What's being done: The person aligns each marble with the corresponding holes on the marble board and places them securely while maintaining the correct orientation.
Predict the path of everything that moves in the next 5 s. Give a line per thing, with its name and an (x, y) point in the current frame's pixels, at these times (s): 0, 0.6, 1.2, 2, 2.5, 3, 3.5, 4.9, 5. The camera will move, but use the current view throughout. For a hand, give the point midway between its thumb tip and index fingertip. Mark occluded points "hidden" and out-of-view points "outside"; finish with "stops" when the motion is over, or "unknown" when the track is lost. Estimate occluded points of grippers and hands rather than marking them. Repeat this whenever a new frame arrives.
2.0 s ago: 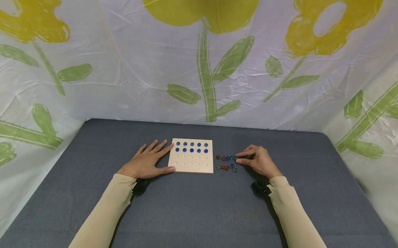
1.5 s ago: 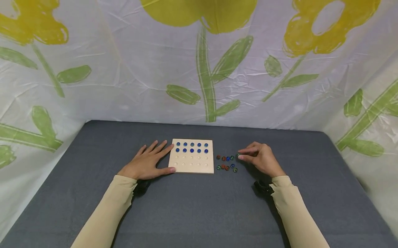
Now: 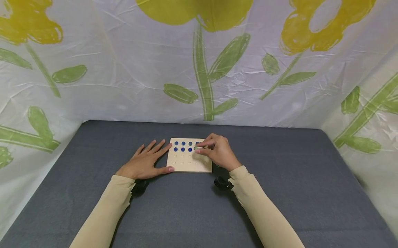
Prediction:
green glass marble: (196, 148) (179, 151) (175, 154) stops
right hand: (192, 149) (176, 152) (172, 154) (171, 155) (177, 153) (193, 149) (210, 150) (231, 154) (231, 154)

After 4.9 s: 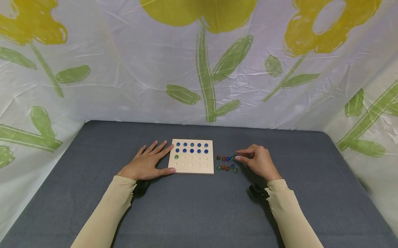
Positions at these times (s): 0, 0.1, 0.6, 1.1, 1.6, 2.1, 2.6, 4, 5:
green glass marble: (236, 170) (236, 170) (236, 170) (236, 170) (236, 167) (236, 165) (236, 165) (236, 158) (215, 156)
right hand: (233, 156) (233, 156) (233, 161) (231, 167) (232, 166) (233, 165) (233, 166) (232, 160) (210, 157)

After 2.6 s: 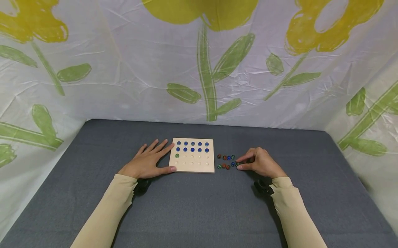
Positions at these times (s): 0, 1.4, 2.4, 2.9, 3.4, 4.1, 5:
green glass marble: (237, 164) (237, 157) (215, 155) (199, 155) (188, 155) (184, 156) (184, 156)
right hand: (234, 165) (233, 159) (211, 156) (195, 156) (184, 154) (181, 155) (185, 154)

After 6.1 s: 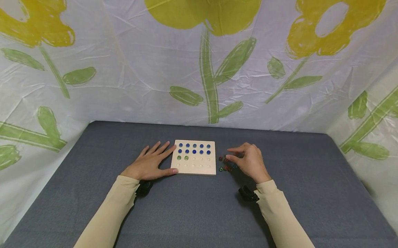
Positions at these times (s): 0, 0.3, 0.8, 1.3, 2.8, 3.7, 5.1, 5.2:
green glass marble: (234, 159) (234, 159) (234, 159) (234, 158) (235, 158) (228, 154) (197, 155) (196, 156)
right hand: (223, 154) (230, 154) (232, 157) (232, 159) (232, 157) (224, 156) (194, 157) (193, 157)

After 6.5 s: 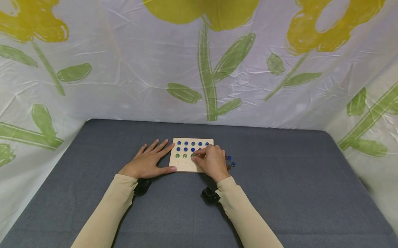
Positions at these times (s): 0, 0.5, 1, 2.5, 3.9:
right hand: (189, 156) (191, 154) (199, 153) (229, 155) (230, 163)

